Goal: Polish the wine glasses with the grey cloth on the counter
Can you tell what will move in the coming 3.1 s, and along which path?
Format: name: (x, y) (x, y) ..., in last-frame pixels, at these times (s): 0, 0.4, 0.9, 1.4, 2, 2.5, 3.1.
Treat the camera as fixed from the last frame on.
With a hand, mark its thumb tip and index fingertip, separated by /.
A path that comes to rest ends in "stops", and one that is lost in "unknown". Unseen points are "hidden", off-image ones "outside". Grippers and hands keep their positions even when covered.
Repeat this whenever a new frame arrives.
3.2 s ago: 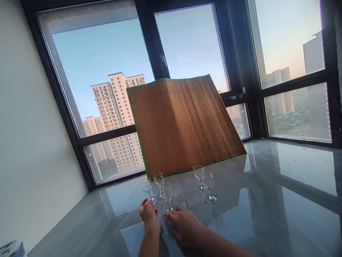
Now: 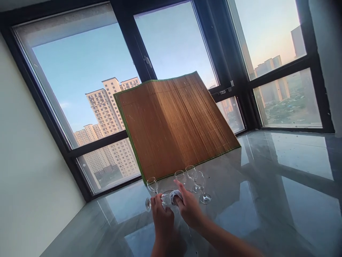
grey cloth: (175, 198) (169, 202) (172, 205) (171, 200) (177, 198) (173, 202) (177, 206)
right hand: (177, 195)/(174, 181) (176, 201)/(170, 184) (178, 218)/(168, 188) (176, 208)/(172, 183) (180, 204)/(174, 188) (176, 201)/(171, 192) (176, 203)/(171, 188)

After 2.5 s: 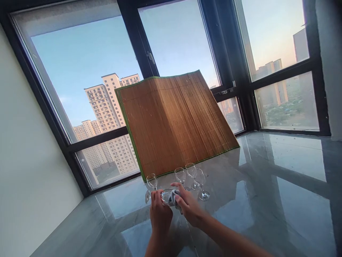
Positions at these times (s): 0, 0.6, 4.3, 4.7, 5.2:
grey cloth: (173, 198) (177, 202) (168, 217) (169, 212) (169, 212)
clear wine glass: (161, 196) (163, 197) (189, 188) stops
clear wine glass: (152, 183) (152, 183) (154, 185) (158, 186) (160, 189)
left hand: (160, 202)/(164, 193) (162, 208)/(166, 194) (157, 197)/(147, 192) (161, 195)/(157, 189) (164, 196)/(160, 191)
right hand: (176, 197)/(171, 188) (176, 199)/(171, 185) (170, 219)/(162, 199) (171, 214)/(164, 196) (171, 213)/(164, 196)

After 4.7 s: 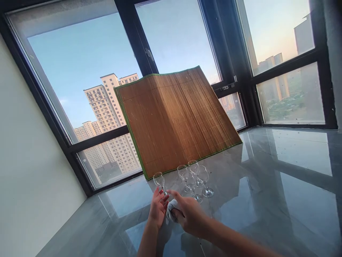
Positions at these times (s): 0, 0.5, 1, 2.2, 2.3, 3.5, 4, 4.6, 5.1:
grey cloth: (173, 209) (172, 209) (174, 206) (180, 193) (180, 196) (220, 161) (214, 165) stops
clear wine glass: (160, 183) (162, 187) (164, 193) (164, 195) (165, 195) (196, 204) stops
left hand: (164, 193)/(159, 187) (167, 194)/(163, 189) (166, 196)/(164, 199) (164, 198)/(166, 194) (165, 198)/(167, 194) (204, 221)/(204, 209) (187, 216)/(187, 202) (206, 233)/(200, 206) (207, 221)/(205, 201)
right hand: (175, 211)/(167, 193) (175, 210)/(167, 194) (175, 209)/(168, 192) (182, 195)/(177, 180) (181, 195)/(176, 181) (223, 160)/(225, 156) (217, 164)/(217, 160) (216, 164)/(215, 161) (215, 164)/(214, 161)

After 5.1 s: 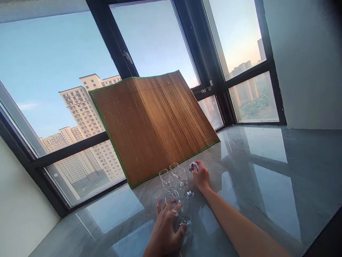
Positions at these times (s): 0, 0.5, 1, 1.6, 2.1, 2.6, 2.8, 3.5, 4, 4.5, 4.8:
grey cloth: (193, 166) (193, 167) (192, 167) (192, 167) (191, 167) (192, 167) (190, 169) (189, 172) (184, 182) stops
clear wine glass: (166, 180) (166, 180) (166, 180) (166, 180) (166, 180) (159, 183) (156, 186) (133, 198) stops
clear wine glass: (173, 191) (173, 191) (173, 191) (173, 191) (171, 188) (162, 193) (159, 195) (134, 208) stops
clear wine glass: (177, 210) (177, 209) (178, 207) (177, 200) (175, 197) (166, 203) (162, 205) (135, 217) stops
left hand: (186, 226)/(185, 205) (186, 223)/(181, 200) (190, 224)/(184, 198) (189, 215)/(182, 191) (186, 210)/(182, 191) (178, 216)/(176, 199) (174, 219)/(173, 201) (148, 229)/(149, 212) (146, 230)/(149, 212) stops
right hand: (196, 165)/(194, 163) (195, 165)/(194, 163) (194, 166)/(194, 163) (194, 165)/(193, 163) (193, 166)/(192, 164) (193, 166)/(192, 164) (191, 167)/(190, 166) (190, 172)/(188, 169) (192, 162)/(188, 160) (191, 162)/(178, 165) (187, 165)/(174, 169)

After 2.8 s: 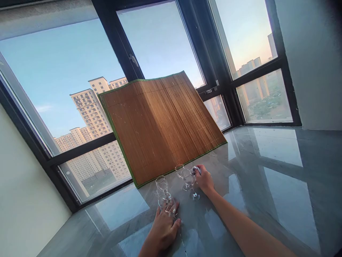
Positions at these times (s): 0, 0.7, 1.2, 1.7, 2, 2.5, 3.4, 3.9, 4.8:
grey cloth: (196, 171) (194, 174) (189, 184) stops
clear wine glass: (161, 186) (139, 197) stops
clear wine glass: (165, 196) (140, 207) (139, 208) (139, 208) (139, 208) (140, 208) (139, 207) (140, 210) (140, 210)
clear wine glass: (168, 206) (142, 217) (140, 217) (142, 217) (142, 218) (144, 216) stops
clear wine glass: (181, 176) (181, 176) (181, 176) (181, 176) (179, 177) (174, 180) (166, 185) (162, 188) (155, 191)
clear wine glass: (191, 185) (191, 185) (191, 185) (191, 186) (188, 186) (183, 190) (173, 197) (168, 200) (157, 205)
left hand: (180, 221)/(178, 202) (154, 229)/(155, 212) (152, 230)/(155, 212) (152, 231)/(155, 213) (151, 232)/(155, 212) (152, 233)/(155, 212) (151, 236)/(155, 212) stops
right hand: (196, 169)/(196, 167) (195, 174)/(193, 170) (197, 164)/(194, 162) (196, 163)/(183, 166) (193, 167)/(180, 170) (188, 171)/(175, 174) (178, 175)/(168, 179) (171, 179)/(162, 184) (168, 177)/(166, 178)

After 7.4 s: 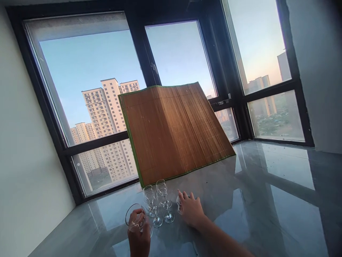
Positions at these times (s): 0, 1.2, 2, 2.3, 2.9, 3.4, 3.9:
grey cloth: (179, 203) (192, 181) (195, 185) (194, 195) (188, 197) (185, 196) (188, 196)
clear wine glass: (138, 222) (178, 210) (184, 205) (180, 210) (181, 208) (182, 206) (185, 207)
left hand: (146, 215)/(147, 218) (187, 212)/(185, 222) (190, 206)/(184, 198) (187, 210)/(179, 200) (186, 208)/(181, 198) (187, 211)/(183, 201) (188, 210)/(177, 194)
right hand: (182, 203)/(178, 190) (194, 184)/(189, 166) (199, 191)/(197, 169) (197, 207)/(189, 182) (190, 209)/(185, 180) (184, 202)/(188, 177) (187, 202)/(190, 176)

